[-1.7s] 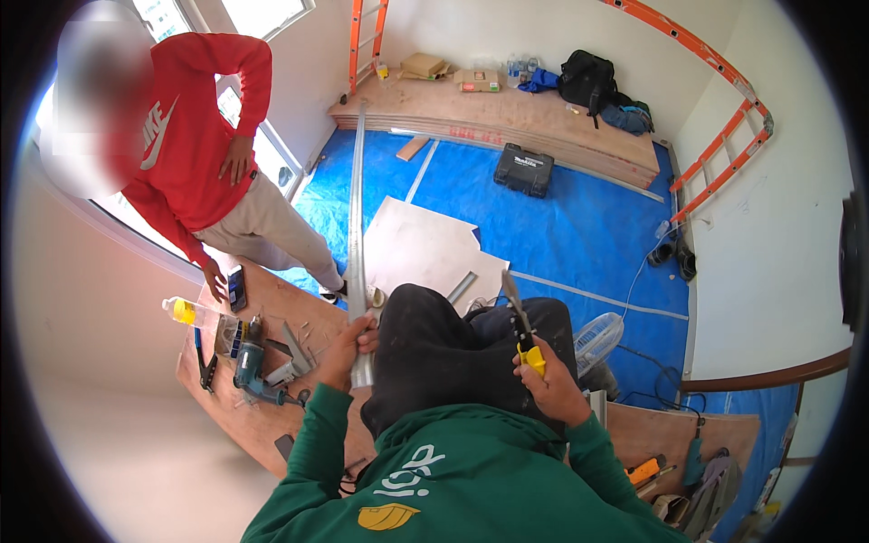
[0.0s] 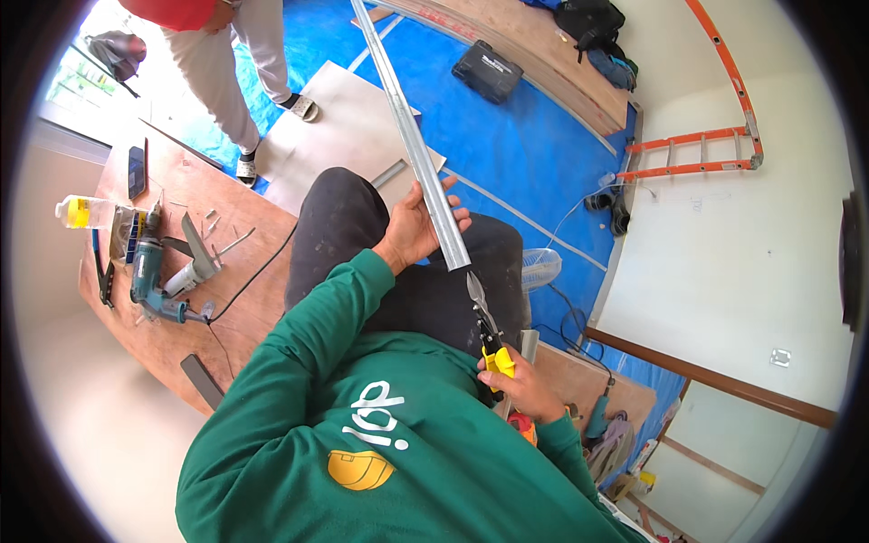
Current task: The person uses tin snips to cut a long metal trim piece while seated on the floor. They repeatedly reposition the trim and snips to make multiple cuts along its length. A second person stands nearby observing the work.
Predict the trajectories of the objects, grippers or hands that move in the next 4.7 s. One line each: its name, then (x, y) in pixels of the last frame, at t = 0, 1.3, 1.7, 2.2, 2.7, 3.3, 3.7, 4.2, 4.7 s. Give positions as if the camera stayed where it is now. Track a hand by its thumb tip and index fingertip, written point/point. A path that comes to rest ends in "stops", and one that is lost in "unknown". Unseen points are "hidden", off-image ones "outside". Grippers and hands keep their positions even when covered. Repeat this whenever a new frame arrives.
yellow-handled tin snips: (490, 337) (478, 322) (475, 325) stops
left hand: (415, 177)/(455, 179) (411, 179)/(451, 181) (412, 177)/(451, 183) (410, 170)/(440, 192) stops
right hand: (483, 373)/(482, 358) (471, 354)/(473, 343) (469, 362)/(470, 341) (468, 360)/(472, 331) (464, 360)/(466, 337) (461, 365)/(468, 351) (464, 365)/(469, 353) stops

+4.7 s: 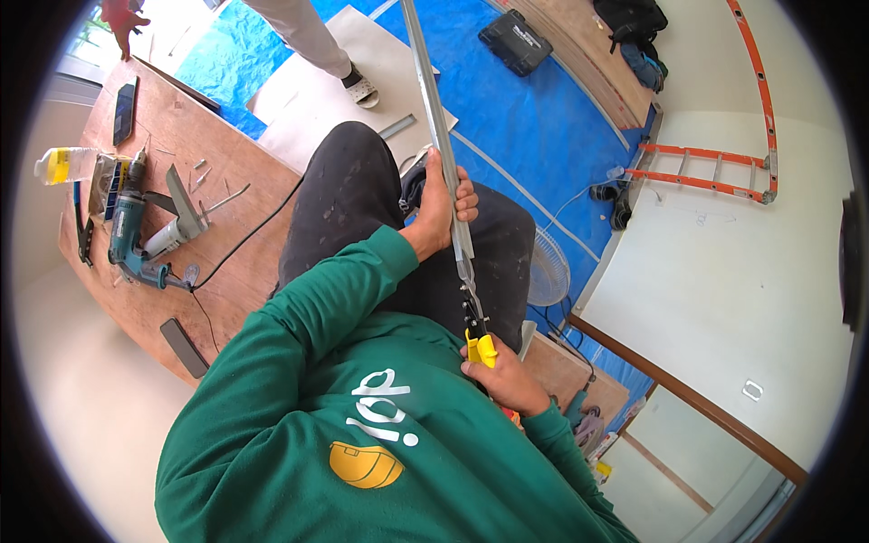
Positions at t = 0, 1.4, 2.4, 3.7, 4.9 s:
yellow-handled tin snips: (474, 322) (475, 319) (472, 327) (479, 342) (474, 321)
right hand: (464, 365)/(467, 349) (464, 356)/(467, 345) (452, 357)/(460, 356) (464, 385)/(469, 371) (452, 353)/(460, 355)

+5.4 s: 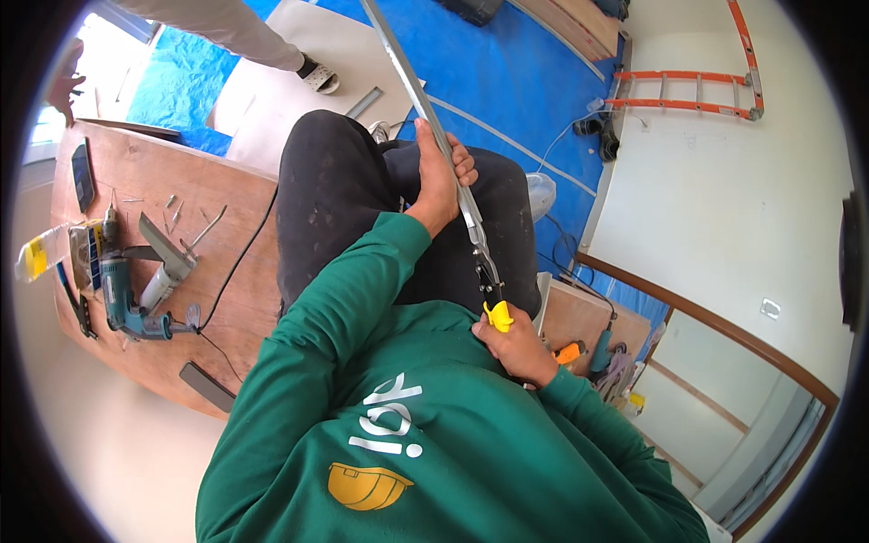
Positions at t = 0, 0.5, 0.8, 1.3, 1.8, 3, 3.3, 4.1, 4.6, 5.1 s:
long silver metal trim: (413, 86) (406, 77) (387, 75) (385, 72) (382, 71) (386, 76) (387, 75) (379, 72) (377, 69) (373, 67)
yellow-handled tin snips: (490, 288) (506, 308) (491, 294) (482, 291) (485, 288) (483, 293) (480, 291) (474, 283) (473, 276) (472, 276)
left hand: (415, 117)/(452, 142) (402, 110)/(444, 132) (385, 110)/(425, 132) (385, 111)/(426, 130) (385, 111)/(425, 130) (384, 109)/(425, 132) (386, 110)/(426, 130) (378, 107)/(417, 127) (378, 105)/(417, 123) (374, 102)/(416, 119)
right hand: (475, 328)/(483, 329) (502, 352)/(502, 339) (490, 338)/(485, 322) (483, 335)/(478, 321) (486, 336)/(475, 312) (485, 336)/(473, 315) (479, 333)/(472, 320) (469, 327)/(477, 321) (467, 318)/(470, 316) (466, 317)/(472, 320)

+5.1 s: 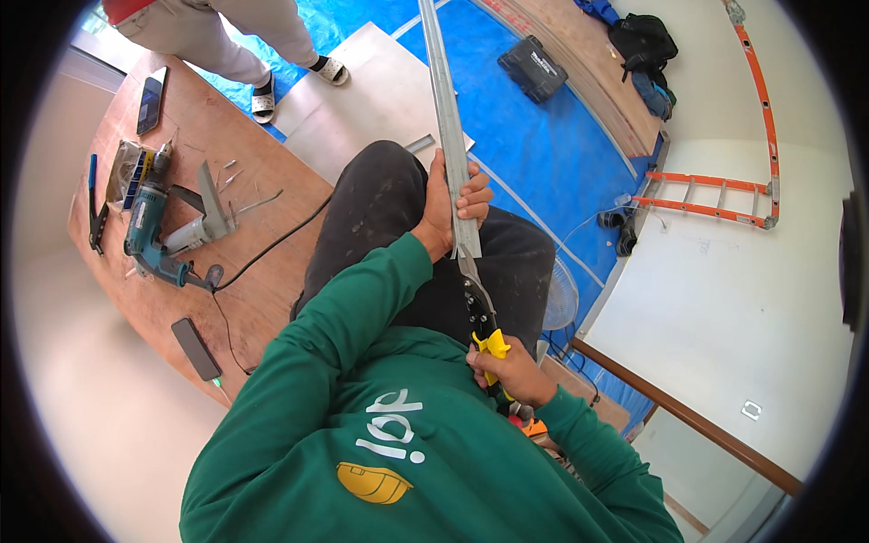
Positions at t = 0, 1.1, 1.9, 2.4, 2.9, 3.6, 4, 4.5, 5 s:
long silver metal trim: (447, 115) (484, 133) (486, 143) (484, 152) (484, 151) (457, 109) (444, 69) (436, 65) (418, 76)
yellow-handled tin snips: (482, 320) (499, 321) (502, 320) (499, 318) (496, 318) (539, 312) (529, 253) (508, 238) (494, 238)
left hand: (439, 146)/(470, 171) (477, 149)/(501, 179) (477, 151)/(503, 179) (473, 153)/(498, 183) (475, 153)/(498, 184) (445, 125)/(474, 154) (425, 97)/(455, 129) (414, 98)/(445, 129) (395, 109)/(426, 141)
right hand: (469, 355)/(471, 360) (478, 348)/(479, 347) (480, 345)/(485, 348) (478, 346)/(485, 352) (473, 345)/(479, 350) (546, 350)/(577, 312) (548, 282)/(576, 246) (536, 254)/(554, 228) (531, 238)/(541, 217)

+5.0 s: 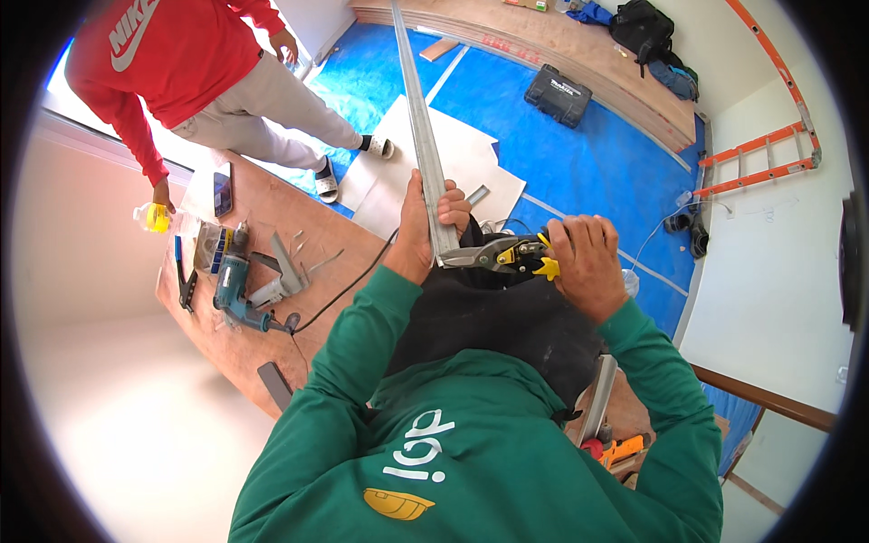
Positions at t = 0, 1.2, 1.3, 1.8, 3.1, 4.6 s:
long silver metal trim: (422, 136) (422, 159) (422, 158) (422, 153) (492, 139) (462, 132)
yellow-handled tin snips: (516, 254) (512, 277) (496, 281) (501, 270) (566, 314) (543, 451)
left hand: (414, 168)/(444, 187) (417, 199)/(448, 215) (415, 197)/(444, 213) (412, 193)/(445, 207) (515, 171)/(530, 201) (459, 172)/(491, 185)
right hand: (552, 246)/(552, 223) (524, 305)/(532, 285) (519, 306)/(528, 290) (515, 302)/(524, 283) (548, 346)/(560, 349) (530, 459)/(556, 465)

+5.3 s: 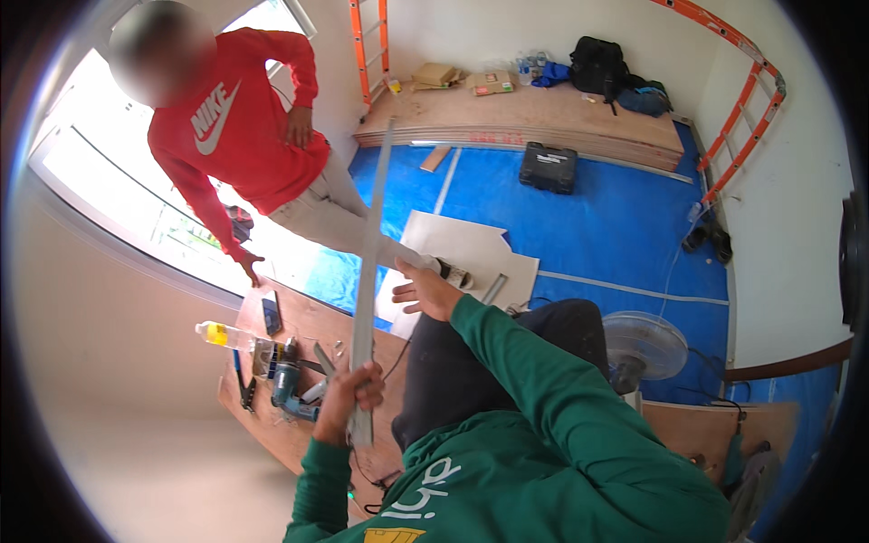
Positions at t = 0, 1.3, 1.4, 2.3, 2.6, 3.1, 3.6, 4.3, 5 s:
long silver metal trim: (367, 285) (357, 311) (363, 300) (324, 107) outside (638, 10) (565, 233) (540, 234) (498, 237)
left hand: (369, 365)/(369, 363) (134, 442)/(100, 437) (137, 422)/(121, 455) (252, 115)/(305, 62) unknown
right hand: (396, 257)/(399, 277) (546, 201)/(529, 200) (551, 204)/(533, 202) (634, 265)/(685, 237) (783, 303)/(809, 306) (774, 447)/(787, 450) (695, 514)/(713, 497) (574, 355)/(579, 358) (495, 294)/(512, 299)

